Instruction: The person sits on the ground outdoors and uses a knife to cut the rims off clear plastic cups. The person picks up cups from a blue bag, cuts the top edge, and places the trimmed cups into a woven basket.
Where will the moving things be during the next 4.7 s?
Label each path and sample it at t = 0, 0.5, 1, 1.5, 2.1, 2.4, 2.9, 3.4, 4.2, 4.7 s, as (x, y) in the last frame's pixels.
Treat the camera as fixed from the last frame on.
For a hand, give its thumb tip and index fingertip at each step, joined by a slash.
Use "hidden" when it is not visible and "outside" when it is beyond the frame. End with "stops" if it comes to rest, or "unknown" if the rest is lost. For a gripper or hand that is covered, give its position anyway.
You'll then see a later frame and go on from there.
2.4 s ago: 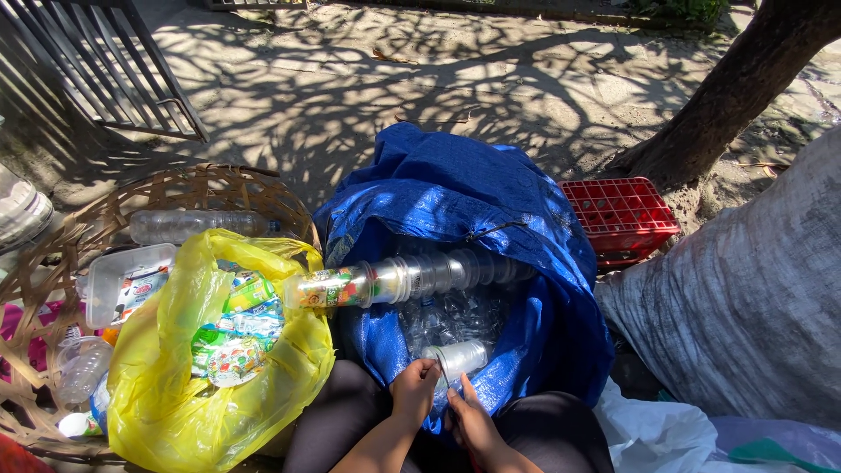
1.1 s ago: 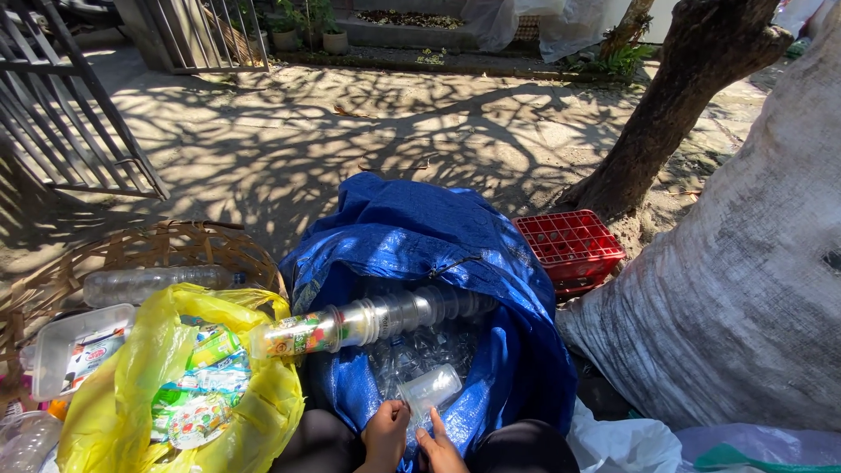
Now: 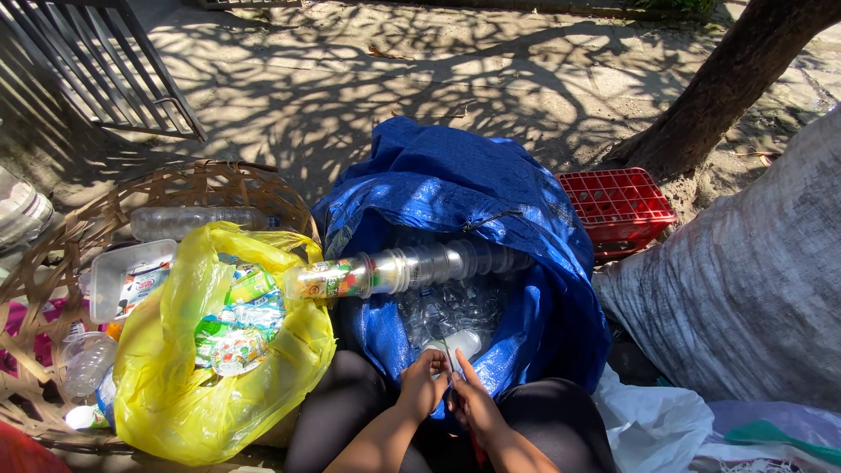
left hand: (447, 374)/(446, 364) (441, 359)/(440, 356) (440, 358)/(438, 355) (437, 360)/(434, 357) (429, 356)/(430, 356) (432, 358)/(428, 358) (436, 371)/(435, 350) (436, 360)/(436, 356) (440, 360)/(443, 357) (437, 361)/(437, 360)
right hand: (457, 375)/(456, 353) (456, 376)/(466, 355) (448, 379)/(463, 354) (445, 381)/(459, 353) (442, 386)/(454, 354) (444, 385)/(455, 352) (453, 378)/(463, 352) (452, 377)/(448, 376) (459, 370)/(446, 381) (447, 378)/(453, 368)

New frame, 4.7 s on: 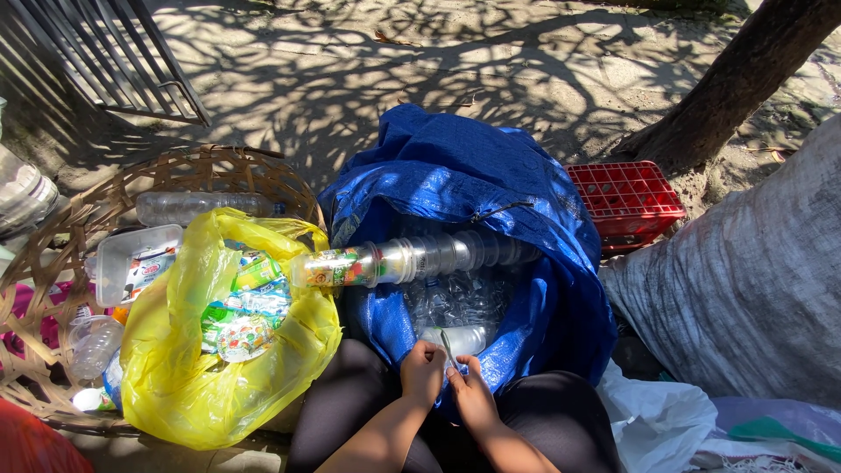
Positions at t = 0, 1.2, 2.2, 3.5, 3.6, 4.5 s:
right hand: (451, 370)/(457, 361) (465, 361)/(443, 369) (450, 369)/(448, 370) (463, 364)/(440, 367) (464, 362)/(441, 366) (458, 367)/(448, 365)

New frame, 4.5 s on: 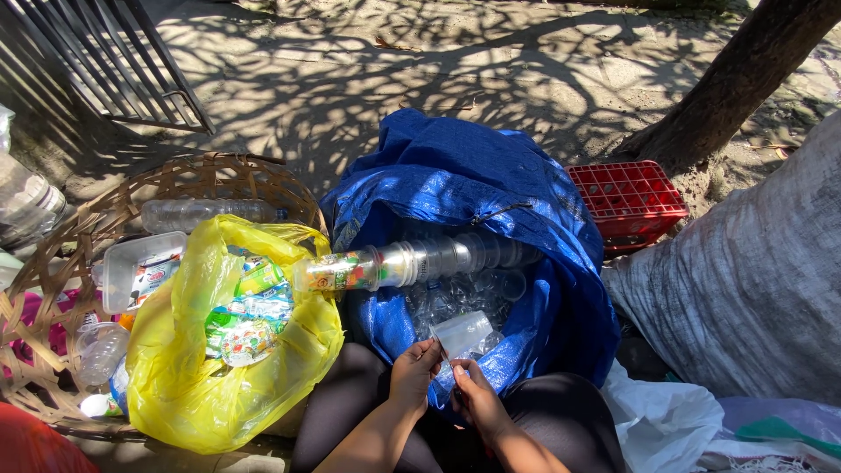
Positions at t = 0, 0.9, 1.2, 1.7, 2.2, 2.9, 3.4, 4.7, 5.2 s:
red-handled knife: (455, 371) (448, 369) (451, 368) (457, 365) (461, 370) (452, 370) (485, 359) (534, 337) (499, 286)
clear plastic cup: (461, 334) (457, 335) (457, 337) (468, 331) (463, 334) (467, 337) (448, 342) (433, 319) (442, 327)
left hand: (435, 345)/(441, 344) (428, 351)/(430, 347) (427, 351)/(429, 349) (449, 357)/(450, 343) (448, 353)/(451, 343) (439, 353)/(443, 348) (425, 347)/(424, 345) (427, 340)/(423, 335) (451, 349)/(447, 348)
right hand: (460, 367)/(450, 365) (446, 378)/(452, 366) (447, 377)/(451, 367) (464, 365)/(456, 366) (465, 365)/(454, 367) (453, 369)/(456, 374) (486, 353)/(475, 362) (508, 338)/(520, 331) (490, 300)/(504, 292)

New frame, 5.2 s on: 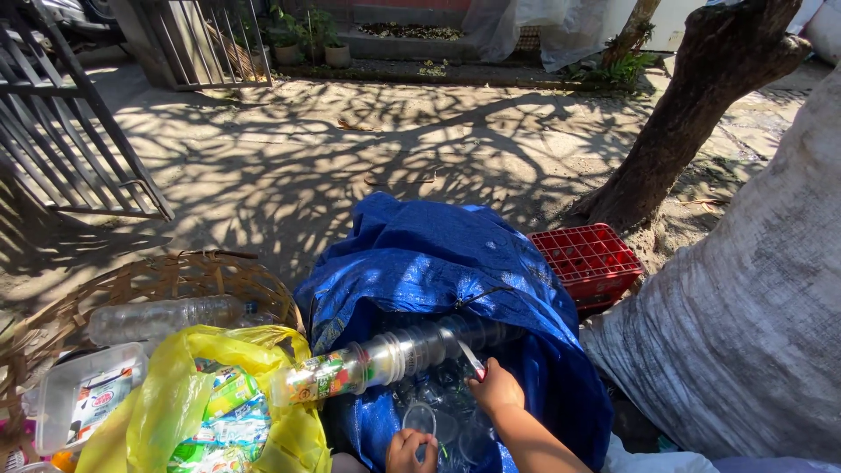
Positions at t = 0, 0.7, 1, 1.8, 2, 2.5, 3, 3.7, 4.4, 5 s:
red-handled knife: (478, 368) (520, 380) (502, 450) outside outside outside outside outside outside outside
clear plastic cup with green rim: hidden (480, 383) (451, 453) outside outside outside outside outside outside outside
left hand: (434, 443)/(429, 443) (453, 450)/(415, 410) outside/(437, 419) outside outside outside outside outside outside outside
right hand: (471, 384)/(485, 374) (499, 389)/(502, 382) (475, 459)/(479, 442) outside outside outside outside outside outside outside

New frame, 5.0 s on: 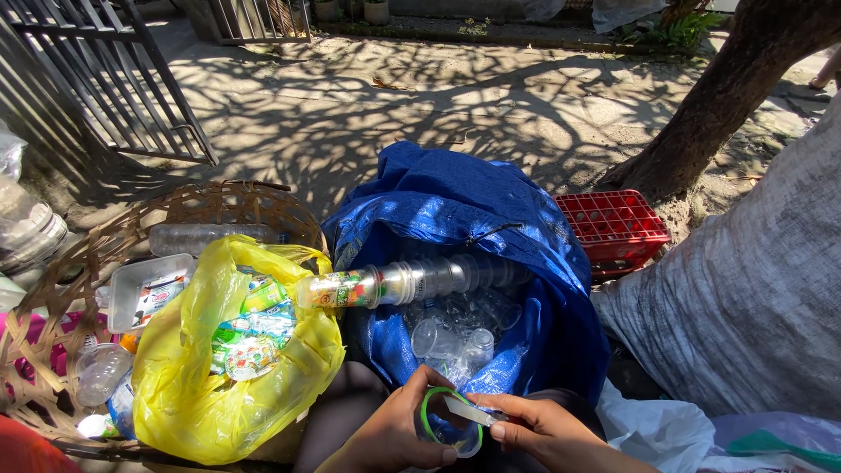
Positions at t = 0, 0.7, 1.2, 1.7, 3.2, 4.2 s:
red-handled knife: (488, 420) (487, 410) (493, 422) (499, 431) (495, 425) (487, 400)
clear plastic cup with green rim: (447, 420) (458, 399) (448, 412) (450, 427) (453, 423) (449, 395)
left hand: (452, 456)/(450, 397) (485, 457)/(447, 354) (468, 452)/(460, 385) (458, 471)/(466, 409) (458, 455)/(461, 407) (477, 425)/(440, 359)

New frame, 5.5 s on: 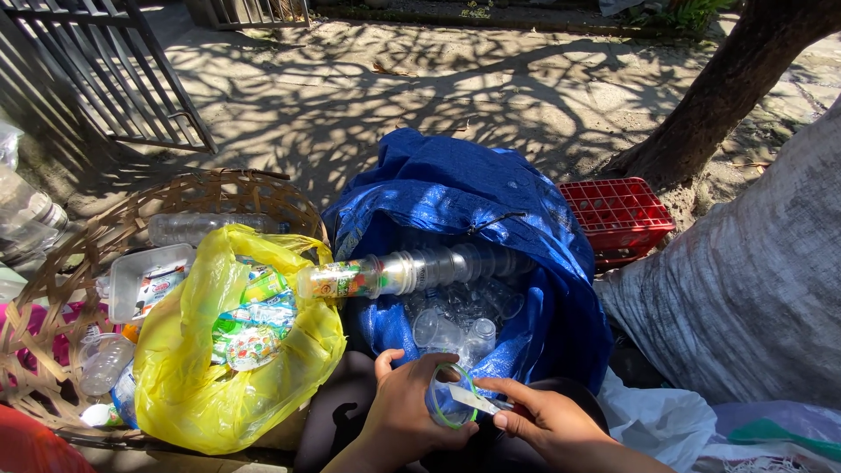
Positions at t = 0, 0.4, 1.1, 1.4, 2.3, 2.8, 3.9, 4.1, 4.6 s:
red-handled knife: (491, 407) (490, 407) (495, 358) (466, 386) (466, 375) (460, 379) (464, 385) (465, 379) (475, 383)
clear plastic cup with green rim: (449, 397) (448, 396) (439, 390) (434, 399) (431, 397) (436, 376) (441, 385) stops
left hand: (471, 433)/(457, 362) (463, 434)/(447, 367) (433, 382)/(437, 343) (413, 360)/(432, 349) (433, 367)/(436, 361) (445, 381)/(427, 341) (449, 388)/(428, 359) (454, 391)/(426, 362) (460, 397)/(433, 359)
right hand: (498, 415)/(481, 386) (496, 416)/(477, 392) (500, 364)/(497, 337) (471, 393)/(462, 352) (471, 383)/(455, 363) (464, 386)/(456, 354) (460, 398)/(464, 357) (466, 391)/(463, 356) (478, 383)/(467, 356)

